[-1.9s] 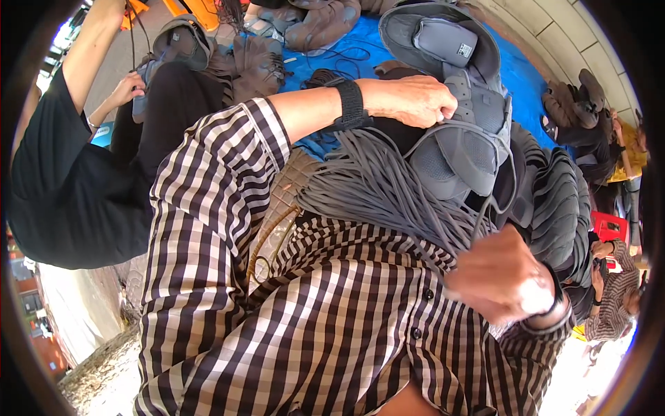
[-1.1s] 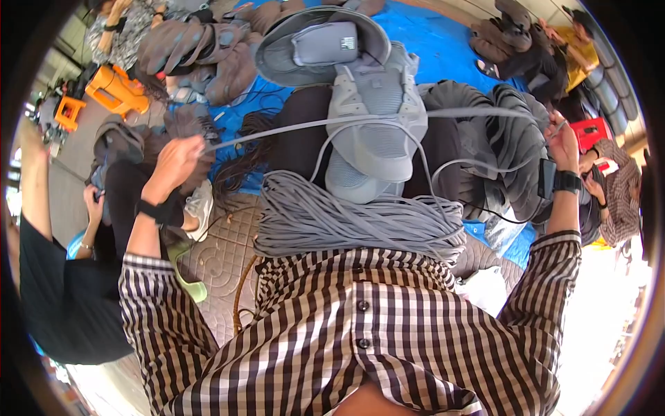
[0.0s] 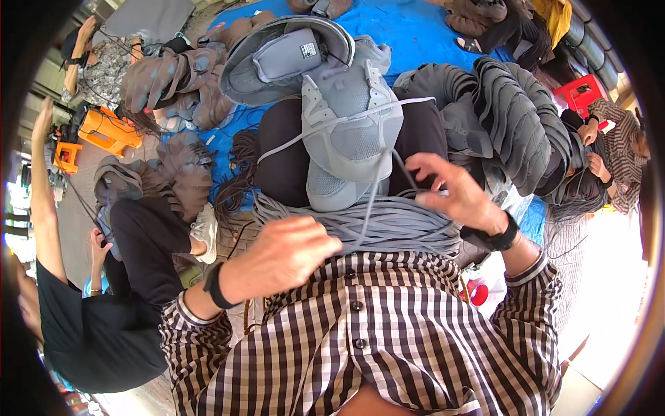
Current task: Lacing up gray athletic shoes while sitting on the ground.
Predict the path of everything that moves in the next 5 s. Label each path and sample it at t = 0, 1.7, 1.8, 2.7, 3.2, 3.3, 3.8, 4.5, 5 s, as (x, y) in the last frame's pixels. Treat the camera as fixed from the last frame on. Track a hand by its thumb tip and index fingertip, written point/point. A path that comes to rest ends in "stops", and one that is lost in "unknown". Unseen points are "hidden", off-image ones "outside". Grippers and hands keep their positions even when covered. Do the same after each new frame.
gray shoelace: (351, 119) (351, 119) (351, 119) (359, 117) (352, 111) (363, 111) (363, 117) (355, 121) (352, 123)
left hand: (326, 251)/(332, 244) (221, 180)/(223, 171) (219, 180)/(220, 172) (188, 214)/(186, 212) (199, 238)/(199, 238) (201, 241)/(202, 244) (196, 255)/(197, 256) (198, 206)/(199, 202) (258, 128)/(255, 127)
right hand: (420, 200)/(412, 170) (547, 122)/(546, 118) (552, 125)/(550, 120) (593, 166)/(594, 157) (604, 152)/(605, 143) (602, 154)/(604, 147) (597, 158)/(599, 154) (490, 108)/(484, 105) (388, 120)/(388, 114)

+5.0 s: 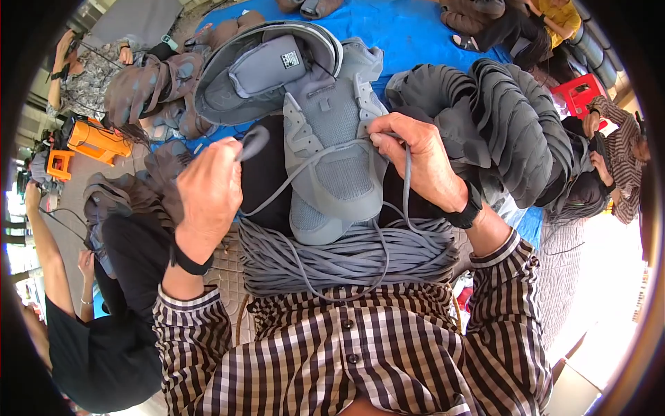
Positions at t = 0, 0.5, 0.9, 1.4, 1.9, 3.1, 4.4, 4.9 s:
gray shoelace: (338, 146) (339, 146) (339, 148) (340, 150) (337, 150) (341, 151) (347, 158) (343, 150)
left hand: (236, 154)/(232, 152) (253, 178)/(245, 167) (293, 150)/(290, 144) (305, 154)/(302, 148) (311, 151)/(312, 145) (293, 153)/(310, 134) (321, 167)/(311, 157) (321, 147)/(313, 148)
right hand: (378, 140)/(379, 133) (379, 145)/(375, 137) (382, 145)/(381, 138) (382, 147)/(380, 139) (381, 153)/(375, 144) (401, 134)/(387, 117) (384, 155)/(379, 142) (360, 135)/(368, 135)

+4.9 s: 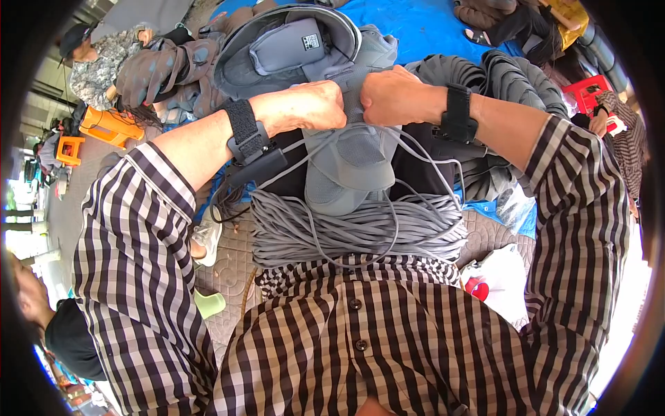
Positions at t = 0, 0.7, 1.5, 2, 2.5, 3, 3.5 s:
gray athletic shoe upper: (346, 94) (337, 93) (307, 48) (339, 141) (342, 92) (338, 94) (324, 84)
gray shoelace: (356, 127) (372, 126) (355, 139) (320, 168) (352, 131) (353, 128) (317, 154)
left hand: (336, 122)/(327, 124) (395, 164)/(391, 161) (441, 376)/(441, 361) (501, 361)/(493, 326) unknown
right hand: (374, 113)/(381, 114) (338, 85)/(338, 98) (94, 244)/(112, 236) (182, 96)/(170, 88) (385, 131)/(393, 122) (394, 120)/(390, 113) (321, 126)/(323, 114)

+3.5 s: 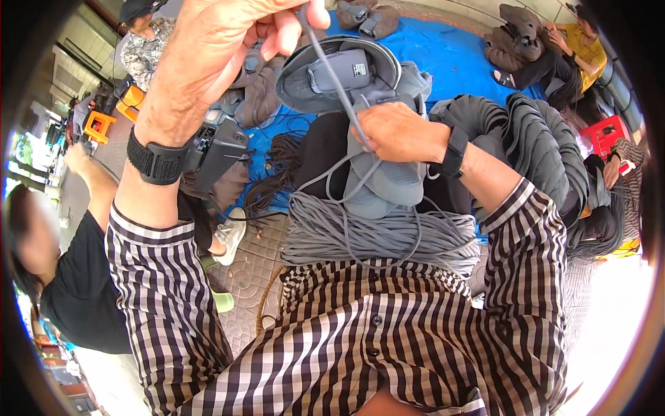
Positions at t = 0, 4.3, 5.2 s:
gray athletic shoe upper: (374, 109) (401, 119) (393, 120)
gray shoelace: (370, 161) (404, 143) (399, 148)
left hand: outside outside (377, 157)/(371, 155)
right hand: (367, 144)/(370, 135) (518, 62)/(503, 61) (422, 160)/(427, 159)

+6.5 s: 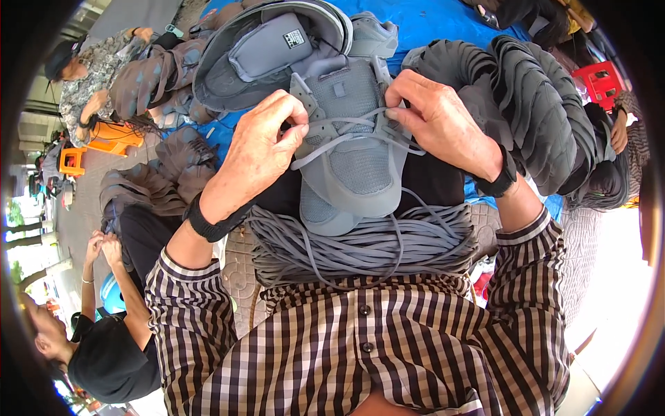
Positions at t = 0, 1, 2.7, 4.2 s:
left hand: (301, 129)/(295, 123) (242, 144)/(245, 138) (276, 151)/(275, 137) (323, 173)/(324, 164)
right hand: (394, 114)/(401, 103) (448, 112)/(454, 109) (425, 128)/(427, 114) (395, 133)/(391, 121)

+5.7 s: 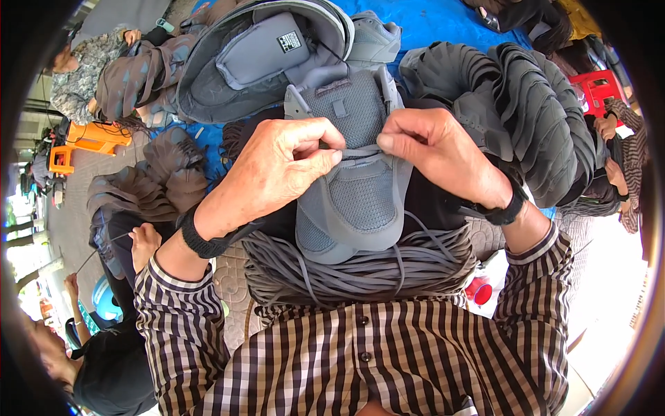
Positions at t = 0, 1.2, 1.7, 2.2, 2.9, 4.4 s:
gray athletic shoe upper: (341, 114) (341, 116) (359, 121) (356, 115) stops
gray shoelace: (359, 156) (356, 151) (366, 146) (341, 88) (289, 66) (279, 61)
left hand: (334, 159)/(330, 153) (264, 164)/(270, 154) (244, 170)/(245, 168) (218, 174)/(222, 164) (196, 168)/(197, 164) (186, 166)/(189, 161)
right hand: (381, 145)/(392, 152) (434, 144)/(432, 146) (470, 144)/(469, 127) (473, 258)/(466, 260) (465, 296)/(467, 295) (458, 284)/(452, 282)

